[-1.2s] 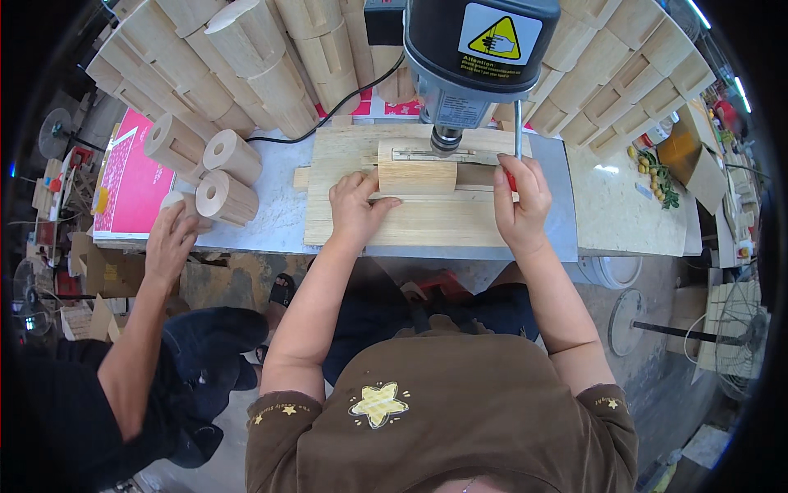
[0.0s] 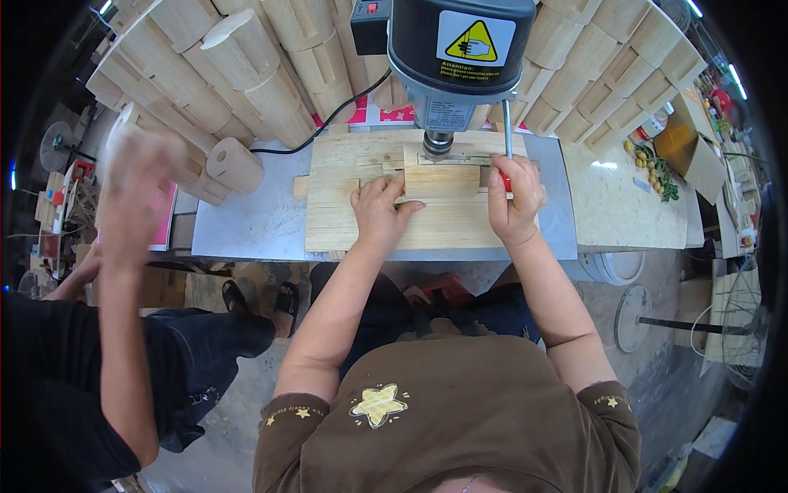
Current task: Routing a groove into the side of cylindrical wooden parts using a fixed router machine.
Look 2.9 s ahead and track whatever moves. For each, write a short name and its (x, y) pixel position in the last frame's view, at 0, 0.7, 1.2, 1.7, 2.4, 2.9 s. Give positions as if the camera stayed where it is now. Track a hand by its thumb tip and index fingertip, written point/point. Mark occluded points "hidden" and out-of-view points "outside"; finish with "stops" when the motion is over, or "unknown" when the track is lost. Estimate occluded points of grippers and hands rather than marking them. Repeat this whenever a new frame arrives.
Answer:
grooved wooden cylinder: (442, 175) (442, 171) (350, 224) (377, 241) (434, 192) (415, 172)
wooden jig with guide bar: (481, 181) (484, 176) (482, 247) (475, 248) (478, 196) (458, 176)
drill press feed lever with red knob: (506, 180) (542, 14) stops
left hand: (418, 205)/(406, 179) (420, 201)/(408, 171) (333, 235)/(326, 225) (345, 217)/(345, 236) (412, 219)/(393, 191) (393, 205)/(383, 174)
right hand: (496, 170)/(498, 158) (507, 134)/(508, 108) (537, 243)/(536, 226) (524, 246)/(528, 227) (498, 197)/(503, 179) (484, 168)/(488, 141)

